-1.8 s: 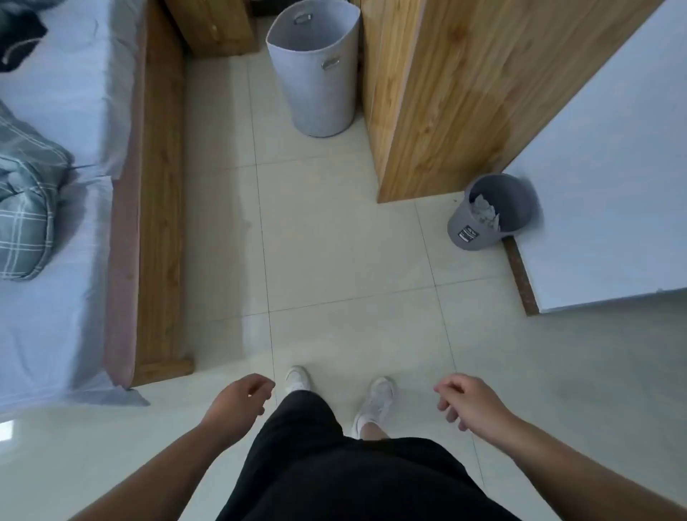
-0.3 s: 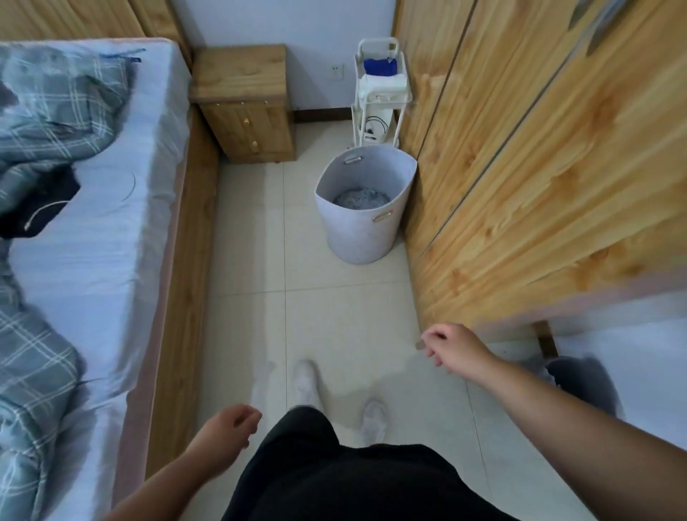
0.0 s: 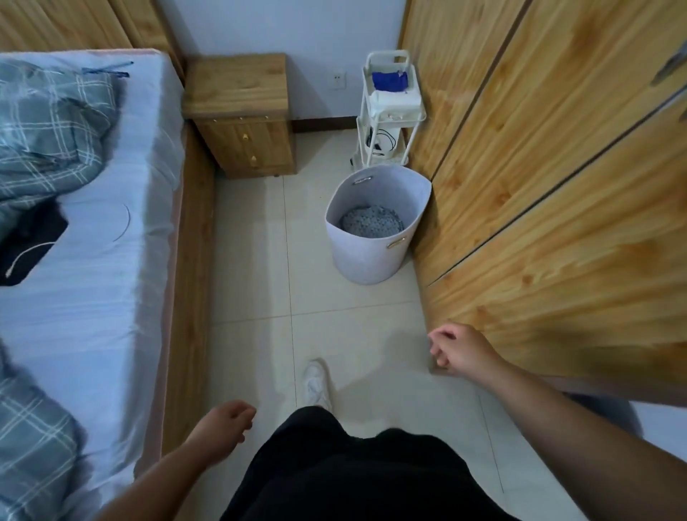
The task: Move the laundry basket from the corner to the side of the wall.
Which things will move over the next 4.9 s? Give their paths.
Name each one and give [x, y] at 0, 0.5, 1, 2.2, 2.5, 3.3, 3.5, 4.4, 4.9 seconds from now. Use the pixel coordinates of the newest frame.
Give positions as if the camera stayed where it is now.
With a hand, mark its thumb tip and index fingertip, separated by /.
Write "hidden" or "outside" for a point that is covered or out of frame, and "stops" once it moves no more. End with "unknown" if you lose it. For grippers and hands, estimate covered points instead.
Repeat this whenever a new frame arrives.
gray felt laundry basket: [375, 222] [375, 222] [375, 222] [378, 218] [379, 211] [366, 221] [374, 252] [383, 493] outside
left hand: [251, 412]/[253, 422] [288, 223]/[290, 230] [301, 226]/[302, 232] [356, 184]/[352, 190] [343, 174]/[339, 178] [346, 153]/[337, 160] [366, 176]/[359, 179] [475, 435]/[462, 433] outside
right hand: [436, 338]/[432, 348] [453, 333]/[447, 341] [434, 196]/[431, 201] [399, 242]/[397, 243] [412, 229]/[408, 228] [425, 258]/[410, 261] [418, 319]/[400, 314] outside outside

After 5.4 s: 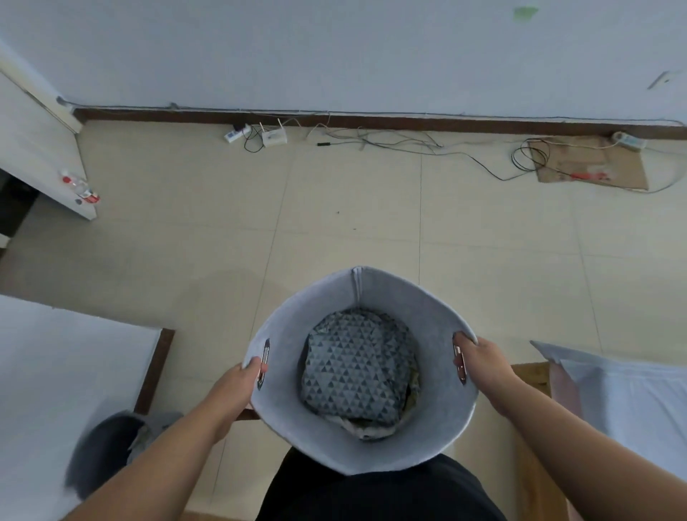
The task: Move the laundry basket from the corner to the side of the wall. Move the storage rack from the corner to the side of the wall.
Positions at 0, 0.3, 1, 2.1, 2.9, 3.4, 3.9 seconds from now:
gray felt laundry basket: [360, 371] [345, 285] [325, 151] [296, 49] [305, 101] stops
left hand: [257, 360]/[270, 371] [257, 276]/[270, 287] [257, 142]/[265, 153] [253, 52]/[259, 61] [271, 108]/[274, 113] [266, 83]/[268, 87] [216, 43]/[224, 46]
right hand: [459, 337]/[456, 360] [432, 254]/[430, 276] [399, 128]/[394, 147] [342, 28]/[341, 40] [341, 94]/[340, 101] [332, 73]/[331, 77] [301, 17]/[302, 23]

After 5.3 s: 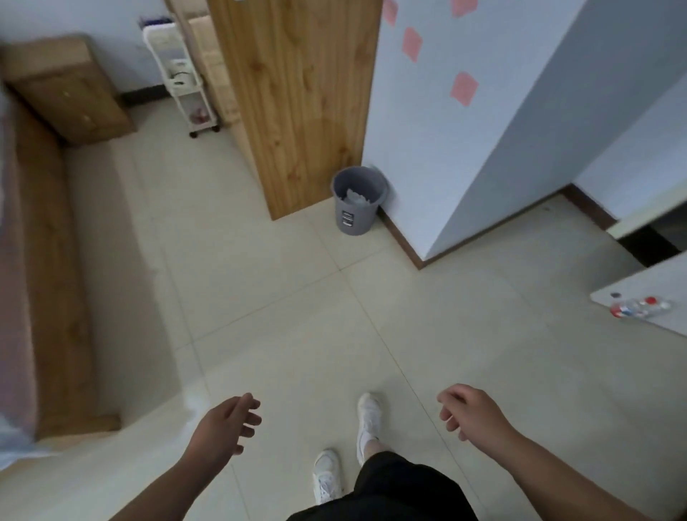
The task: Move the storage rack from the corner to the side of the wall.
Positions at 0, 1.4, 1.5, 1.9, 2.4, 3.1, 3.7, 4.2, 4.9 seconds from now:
left hand: [247, 398]/[260, 412] [112, 176]/[125, 184] [112, 168]/[125, 176] [88, 166]/[101, 172] [21, 82]/[34, 90] [10, 53]/[21, 60] outside/[20, 1] outside outside
right hand: [446, 403]/[441, 412] [269, 183]/[269, 189] [257, 163]/[257, 168] [189, 97]/[190, 102] [176, 87]/[174, 90] [127, 14]/[126, 17] [138, 23]/[135, 24] outside/[138, 0] outside

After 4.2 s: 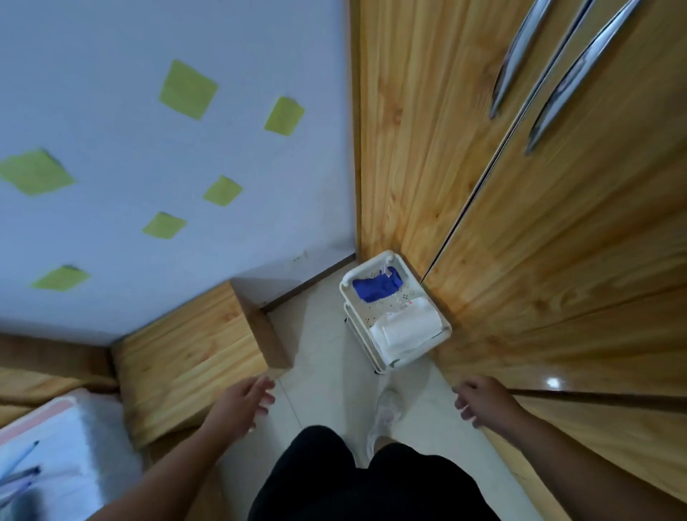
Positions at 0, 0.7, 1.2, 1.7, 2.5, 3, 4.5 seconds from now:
white tiered storage rack: [393, 312] [393, 312] [393, 320] [390, 331] [412, 417] outside outside
blue rag: [377, 285] [377, 285] [377, 285] [377, 290] [420, 368] outside outside
left hand: [261, 379]/[272, 391] [320, 265]/[319, 274] [368, 266]/[364, 270] [365, 271]/[362, 278] [407, 339]/[402, 345] outside outside
right hand: [459, 391]/[455, 399] [426, 344]/[420, 346] [415, 348]/[416, 349] [417, 368]/[415, 368] [423, 514]/[418, 511] outside outside

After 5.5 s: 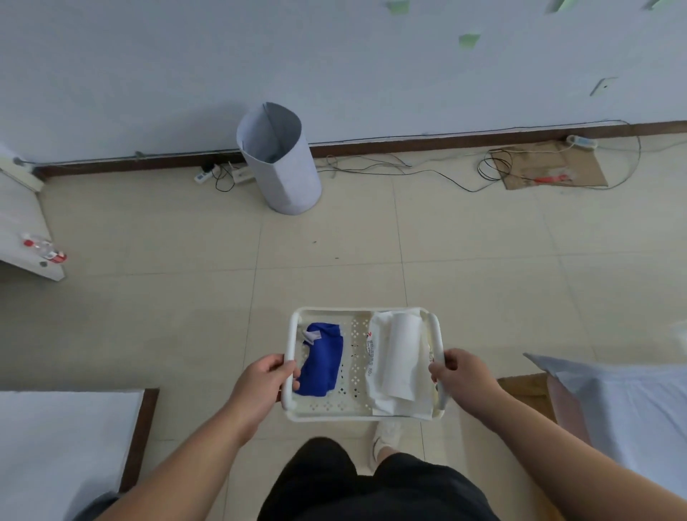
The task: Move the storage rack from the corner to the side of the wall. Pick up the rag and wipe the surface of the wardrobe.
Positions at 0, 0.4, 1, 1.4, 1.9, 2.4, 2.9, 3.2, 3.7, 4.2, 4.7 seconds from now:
white tiered storage rack: [364, 364] [364, 278] [370, 184] [366, 140] [363, 115] [360, 128] [362, 125] stops
blue rag: [321, 359] [324, 266] [338, 163] [339, 120] [337, 93] [338, 109] [340, 108] [339, 109] [339, 109] [338, 111] [353, 70]
left hand: [289, 365]/[299, 371] [297, 262]/[305, 267] [316, 153]/[321, 157] [320, 106]/[327, 110] [320, 82]/[326, 84] [324, 98]/[328, 100] [328, 97]/[331, 99] [328, 95]/[330, 95] [310, 123]/[313, 127] [317, 135]/[321, 135] [317, 94]/[321, 96]
right hand: [433, 366]/[432, 373] [419, 257]/[418, 261] [414, 148]/[414, 152] [408, 96]/[411, 99] [394, 73]/[396, 77] [388, 94]/[390, 97] [387, 94]/[388, 95] [386, 94]/[390, 97] [342, 93]/[344, 97] [339, 107]/[342, 105] [352, 66]/[352, 67]

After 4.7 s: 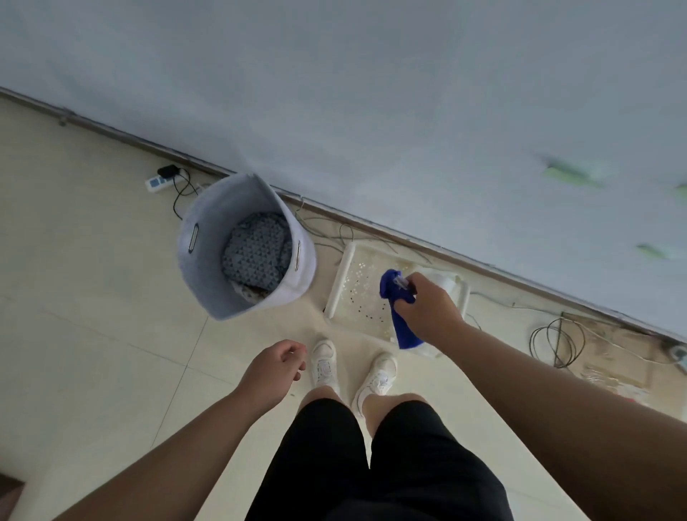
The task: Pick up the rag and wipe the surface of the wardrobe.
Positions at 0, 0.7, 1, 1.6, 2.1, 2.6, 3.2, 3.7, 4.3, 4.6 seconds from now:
blue rag: [400, 308] [409, 349] [326, 396] outside outside outside outside outside outside outside
left hand: [302, 349]/[309, 354] [223, 476]/[228, 459] outside outside outside outside outside outside outside outside
right hand: [402, 297]/[404, 295] [403, 332]/[405, 337] [313, 384]/[321, 388] outside outside outside outside outside outside outside

